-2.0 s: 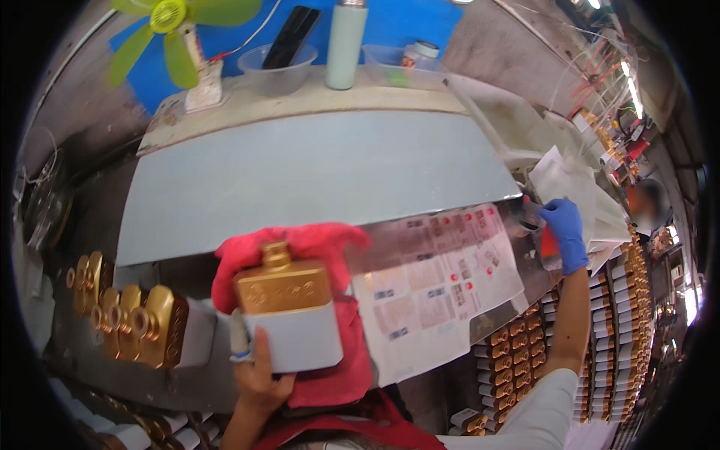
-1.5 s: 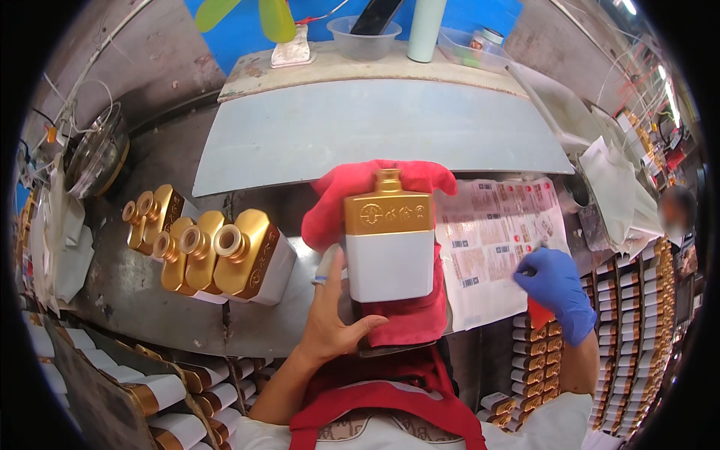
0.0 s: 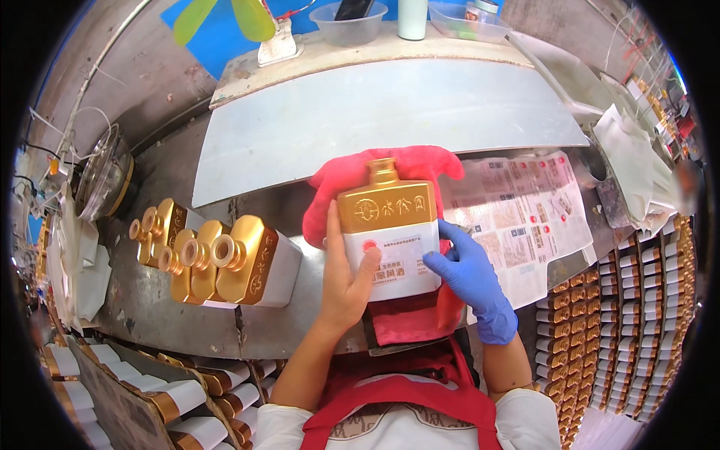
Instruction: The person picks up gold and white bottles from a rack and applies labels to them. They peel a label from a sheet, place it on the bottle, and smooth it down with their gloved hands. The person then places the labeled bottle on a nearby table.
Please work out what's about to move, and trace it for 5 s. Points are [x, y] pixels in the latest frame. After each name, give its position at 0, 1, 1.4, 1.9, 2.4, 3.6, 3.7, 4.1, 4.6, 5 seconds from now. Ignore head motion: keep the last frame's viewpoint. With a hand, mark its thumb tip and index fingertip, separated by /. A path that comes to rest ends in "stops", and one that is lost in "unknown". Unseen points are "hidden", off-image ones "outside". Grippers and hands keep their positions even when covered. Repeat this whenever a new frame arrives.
red squeegee card: [448, 304] [446, 310] [460, 311] [451, 322] [450, 320] [433, 274] [431, 273] [424, 269] [421, 266] [418, 264]
left hand: [375, 247]/[334, 202] [353, 269]/[336, 225] [355, 270]/[338, 224] [381, 274]/[339, 221] [382, 277]/[342, 223] [394, 308]/[343, 241] [395, 307]/[345, 241] [399, 303]/[346, 242] stops
right hand: [418, 258]/[432, 230] [429, 260]/[430, 227] [451, 252]/[442, 231] [417, 268]/[435, 224] [417, 270]/[434, 226] [441, 290]/[461, 246] [437, 289]/[455, 247] [426, 282]/[439, 248] [422, 278]/[430, 247] [419, 274]/[424, 244]

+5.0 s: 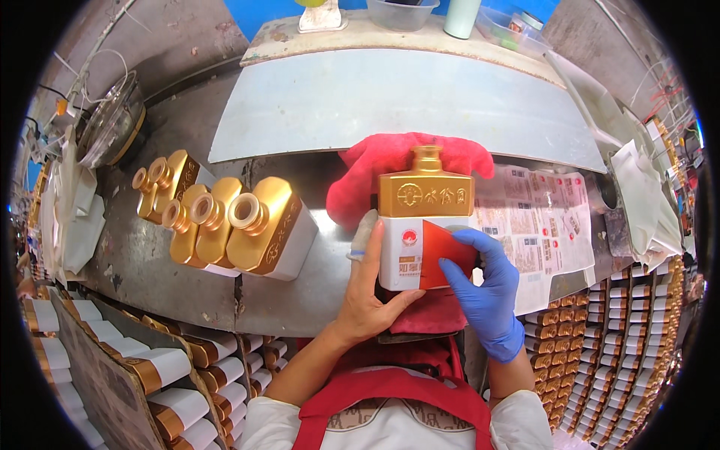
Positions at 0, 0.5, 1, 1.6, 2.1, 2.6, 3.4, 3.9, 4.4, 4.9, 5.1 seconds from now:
gold and white bottle: [425, 226] [426, 226] [423, 225] [422, 227] [422, 227] [422, 227] [409, 229] [405, 228] [404, 229] [408, 230] [427, 224]
red squeegee card: [447, 255] [505, 251] [499, 242] [447, 199] [469, 283] [424, 295] [576, 246] [580, 252] [579, 243] [594, 244] [583, 265]
clear label with red logo: [416, 252] [429, 252] [427, 251] [426, 253] [426, 253] [426, 253] [407, 257] [400, 258] [399, 259] [402, 259] [429, 256]
left hand: [415, 290]/[376, 222] [401, 275]/[363, 212] [399, 272]/[368, 215] [385, 300]/[354, 232] [389, 329]/[386, 296] [359, 316]/[335, 279] [364, 274]/[344, 238] [361, 272]/[344, 235] [364, 272]/[349, 235] [359, 276]/[342, 243] [402, 272]/[393, 240]
right hand: [445, 266]/[456, 236] [501, 255]/[517, 227] [485, 251]/[505, 226] [437, 242]/[446, 228] [462, 309]/[469, 294] [424, 321]/[423, 309] [571, 224]/[581, 229] [583, 225]/[582, 229] [580, 223]/[585, 220] [600, 219]/[595, 218] [586, 221]/[571, 216]

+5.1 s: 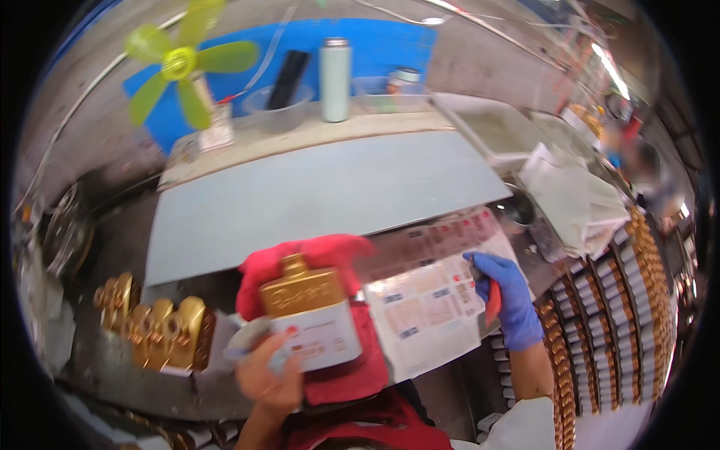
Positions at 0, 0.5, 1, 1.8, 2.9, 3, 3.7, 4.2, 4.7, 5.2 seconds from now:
red squeegee card: [493, 301] [404, 396] [371, 387] [340, 303] [341, 300] [341, 300] [330, 337] [332, 334] [348, 329] [361, 322]
clear label with red logo: [316, 341] [316, 341] [316, 341] [316, 341] [316, 341] [316, 341] [311, 338] [310, 337] [309, 335] [301, 338]
small clear label strip: hidden [343, 348] [319, 356] [303, 274] [304, 270] [304, 271] [303, 270] [305, 270] hidden hidden
left hand: [299, 356]/[281, 334] [342, 366]/[337, 356] [311, 364]/[307, 354] [290, 276]/[285, 277] [289, 272]/[289, 253] [291, 275]/[292, 254] [295, 276]/[295, 257] [296, 276]/[296, 256] [280, 276]/[271, 245] [328, 361]/[269, 303]
right hand: [481, 261]/[467, 261] [366, 367]/[355, 328] [335, 357]/[337, 348] [318, 271]/[321, 268] [317, 270]/[321, 267] [317, 270]/[321, 267] [316, 291]/[297, 256] [328, 288]/[307, 256] [337, 282]/[317, 241] [321, 304]/[278, 284]

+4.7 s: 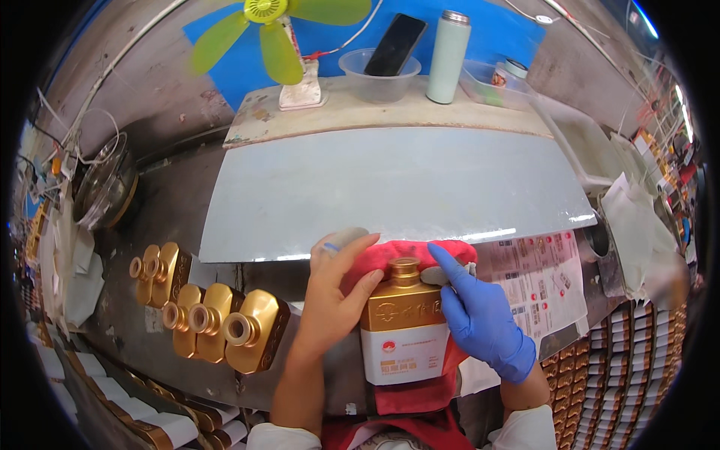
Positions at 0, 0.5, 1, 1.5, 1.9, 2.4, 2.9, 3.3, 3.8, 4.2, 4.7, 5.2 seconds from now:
gold and white bottle: [405, 328] [402, 331] [407, 331] [417, 329] [424, 327] [425, 326] [431, 326] [420, 334] [466, 381] [547, 395] [512, 368] [514, 359]
gold and white bottle: [264, 331] [264, 331] [264, 331] [264, 331] [264, 331] [264, 331] [264, 331] [264, 331] [264, 331] [272, 335] [306, 338] [325, 341]
red squeegee card: [453, 354] [470, 349] [485, 342] [467, 350] [482, 353] [502, 356] [482, 326] [469, 283] [534, 391] [554, 434] [505, 381] [499, 372]
clear label with red logo: [408, 355] [398, 357] [404, 357] [423, 360] [431, 358] [431, 356] [436, 358] [424, 360] [511, 387] [544, 394] hidden hidden
left hand: [380, 281]/[376, 242] [416, 380]/[365, 313] [427, 368]/[378, 285] [431, 311]/[391, 269] [426, 337]/[417, 292] [422, 349]/[407, 283] [452, 338]/[434, 273] [364, 395]/[340, 346] [219, 365]/[203, 333] [223, 320]/[217, 305] [254, 328]/[241, 326] [283, 334]/[256, 326]
right hand: [448, 299]/[437, 249] [424, 319]/[377, 290] [471, 292]/[469, 243] [453, 319]/[458, 270] [455, 325]/[461, 274] [483, 323]/[494, 268] [458, 275]/[447, 244] [412, 276]/[411, 269] [502, 420]/[516, 405] [563, 397]/[564, 396] [523, 366]/[519, 372] [515, 353]/[511, 360]

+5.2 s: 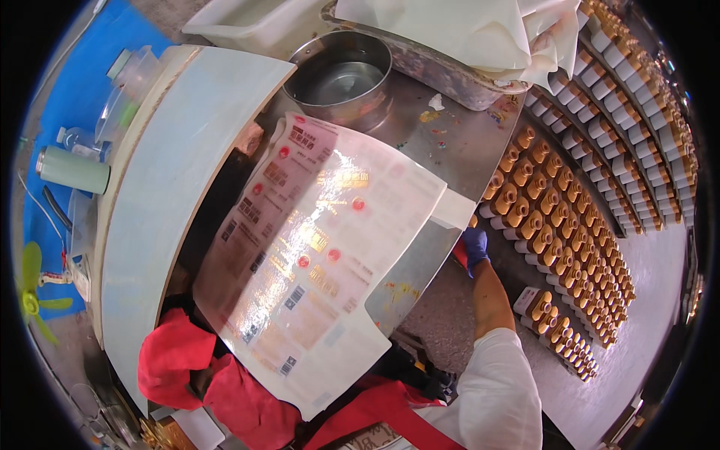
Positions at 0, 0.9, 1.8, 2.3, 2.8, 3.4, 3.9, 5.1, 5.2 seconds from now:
gold and white bottle: [470, 224] hidden hidden hidden hidden hidden outside hidden hidden
gold and white bottle: [186, 429] [198, 443] [203, 394] [200, 396] [201, 394] [181, 409] stops
red squeegee card: [461, 254] [346, 429] [297, 235] [284, 222] [284, 205] outside outside outside outside
clear label with barcode: hidden hidden hidden hidden hidden [224, 442] outside outside outside
left hand: [162, 442]/[158, 442] [165, 436]/[160, 432] [210, 418]/[176, 396] [208, 417]/[173, 395] [207, 415]/[174, 394] [232, 448]/[194, 421] outside outside outside
right hand: [460, 224]/[466, 231] [300, 398]/[276, 379] [256, 237]/[238, 200] [246, 223]/[233, 186] [238, 196]/[229, 181] outside/[229, 442] outside outside outside/[244, 449]

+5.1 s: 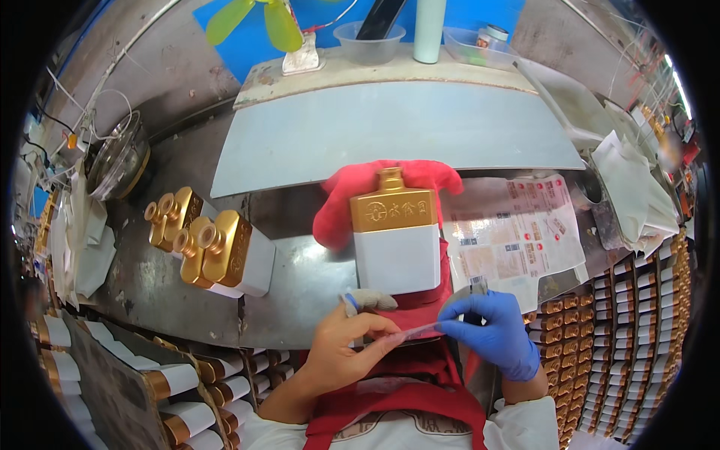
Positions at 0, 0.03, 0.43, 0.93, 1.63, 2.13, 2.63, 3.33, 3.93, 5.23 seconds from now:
red squeegee card: [471, 362] [470, 355] [458, 320] [443, 280] hidden hidden hidden hidden [449, 315] [448, 321]
clear label with barcode: [417, 331] [413, 328] [397, 272] [401, 262] [398, 263] [398, 261] [399, 260] [400, 260] [398, 261] [398, 255]
left hand: [402, 339]/[393, 334] [398, 331]/[389, 326] [378, 270]/[370, 268] [370, 259]/[358, 246] [393, 269]/[349, 220] [386, 271]/[348, 219] [382, 280]/[388, 243] [378, 237]/[346, 193] [383, 266]/[346, 212] [409, 275]/[347, 214]
right hand: [441, 330]/[443, 320] [438, 320]/[440, 311] [418, 256]/[424, 250] [432, 238]/[442, 217] [408, 271]/[424, 236] [408, 270]/[424, 235] [406, 275]/[424, 238] [419, 249]/[423, 229] [416, 267]/[423, 241] [415, 276]/[420, 245]

